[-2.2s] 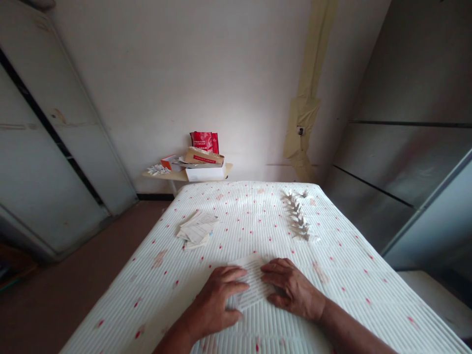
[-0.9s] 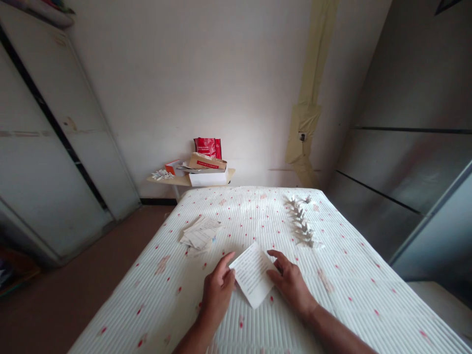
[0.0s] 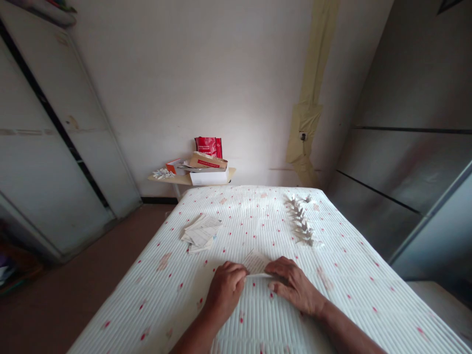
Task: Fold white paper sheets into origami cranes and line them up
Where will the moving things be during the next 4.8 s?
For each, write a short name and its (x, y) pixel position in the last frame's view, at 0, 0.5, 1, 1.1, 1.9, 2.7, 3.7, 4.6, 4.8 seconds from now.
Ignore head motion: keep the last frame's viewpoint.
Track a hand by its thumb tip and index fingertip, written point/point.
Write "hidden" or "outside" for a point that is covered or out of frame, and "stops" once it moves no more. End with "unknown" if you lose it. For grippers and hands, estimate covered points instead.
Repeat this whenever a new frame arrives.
left hand: (243, 277)/(250, 279) (238, 267)/(245, 260) (239, 268)/(246, 262) (239, 268)/(246, 262) (237, 268)/(242, 264) (243, 266)/(248, 266) (245, 266)/(249, 268) (243, 266)/(248, 268) (241, 268)/(248, 267)
right hand: (269, 284)/(265, 276) (269, 256)/(271, 262) (268, 257)/(269, 260) (268, 257)/(269, 260) (268, 257)/(269, 260) (269, 258)/(270, 257) (266, 270)/(268, 246) (282, 262)/(273, 255) (270, 269)/(264, 273)

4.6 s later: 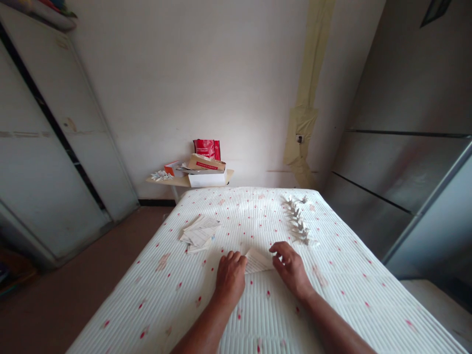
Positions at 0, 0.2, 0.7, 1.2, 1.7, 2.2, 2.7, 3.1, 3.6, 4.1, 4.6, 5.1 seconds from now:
white square paper sheet with writing: (258, 262) (253, 262) (253, 262) (250, 263) (249, 263) (249, 263) (254, 262) (254, 263) (253, 263) (252, 263) (252, 263) (249, 264)
left hand: (241, 266)/(246, 268) (239, 267)/(246, 266) (247, 271)/(245, 264) (235, 272)/(238, 266) (227, 273)/(235, 267) (234, 270)/(237, 266) (234, 272)/(238, 270) (234, 272)/(239, 271) (234, 272)/(239, 271) (234, 272)/(239, 270) (235, 272)/(240, 264) (236, 273)/(243, 255)
right hand: (279, 261)/(270, 254) (268, 268)/(261, 272) (267, 269)/(261, 271) (267, 270)/(261, 272) (268, 270)/(262, 272) (268, 270)/(262, 273) (272, 267)/(266, 258) (272, 267)/(265, 257) (270, 266)/(265, 258) (270, 267)/(265, 258) (269, 266)/(264, 257) (265, 275)/(258, 272)

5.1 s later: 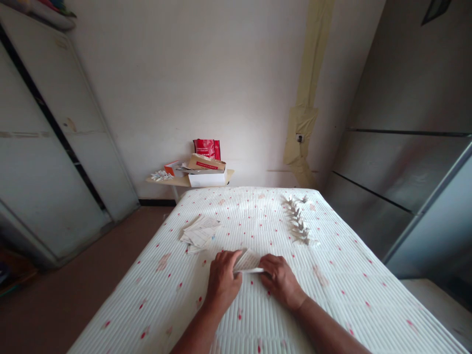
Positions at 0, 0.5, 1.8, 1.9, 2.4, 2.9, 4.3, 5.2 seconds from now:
white square paper sheet with writing: (249, 264) (249, 267) (246, 273) (245, 273) (242, 274) (242, 272) (249, 271) (249, 269)
left hand: (236, 273)/(243, 255) (234, 275)/(247, 276) (232, 284)/(233, 295) (231, 285)/(234, 292) (231, 279)/(229, 288) (231, 279)/(229, 287) (237, 278)/(244, 275) (235, 280)/(244, 273)
right hand: (265, 274)/(258, 272) (262, 284)/(254, 276) (256, 269)/(257, 276) (254, 267)/(257, 273) (253, 265)/(255, 266) (256, 265)/(254, 269) (263, 259)/(264, 254) (260, 277)/(260, 245)

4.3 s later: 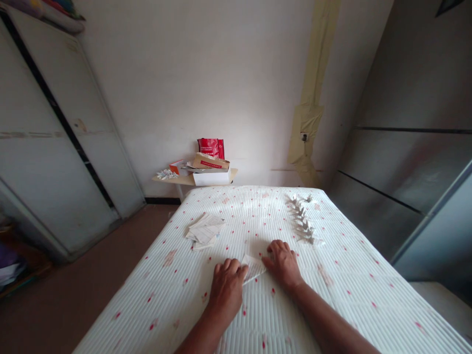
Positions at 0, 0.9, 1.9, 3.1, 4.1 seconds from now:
left hand: (242, 275)/(248, 272) (240, 277)/(249, 271) (238, 280)/(247, 269) (219, 295)/(234, 273) (235, 284)/(241, 268)
right hand: (268, 257)/(269, 253) (265, 275)/(265, 244) (259, 271)/(256, 278) (262, 273)/(258, 274) (266, 275)/(257, 254)

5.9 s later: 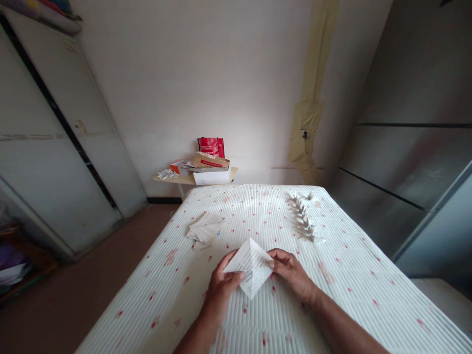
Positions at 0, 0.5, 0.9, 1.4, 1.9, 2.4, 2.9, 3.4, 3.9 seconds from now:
white square paper sheet with writing: (251, 266) (254, 280) (254, 280) (258, 273) (253, 263) stops
left hand: (245, 272)/(240, 252) (238, 271)/(244, 258) (241, 305)/(257, 279) (245, 289)/(259, 281) (240, 265)/(241, 249) (241, 267)/(246, 259) stops
right hand: (269, 264)/(266, 263) (268, 272)/(263, 270) (268, 272)/(265, 270) (266, 293)/(262, 272) (266, 258)/(268, 267) (267, 260)/(268, 263) (268, 259)/(268, 261) (266, 260)/(264, 260) (257, 269)/(263, 258)

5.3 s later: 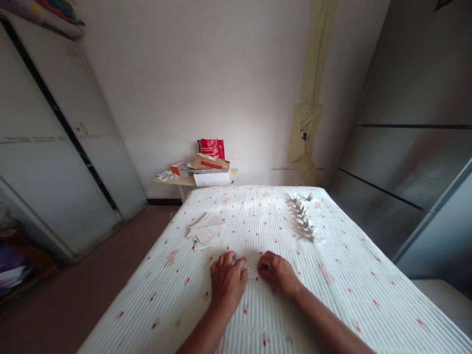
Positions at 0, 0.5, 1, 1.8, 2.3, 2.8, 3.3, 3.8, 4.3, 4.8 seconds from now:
left hand: (243, 270)/(246, 261) (245, 274)/(243, 258) (235, 279)/(239, 259) (241, 276)/(239, 255) (232, 280)/(236, 255) (234, 282)/(237, 255) (234, 282)/(240, 258) (236, 279)/(242, 262) (239, 264)/(235, 266) (236, 258)/(229, 250)
right hand: (265, 269)/(259, 272) (265, 270)/(260, 273) (266, 272)/(260, 274) (260, 273)/(261, 270) (278, 269)/(271, 268) (268, 272)/(257, 251) (266, 271)/(255, 258) (264, 264)/(262, 265) (261, 260)/(265, 262) (259, 267)/(256, 244)

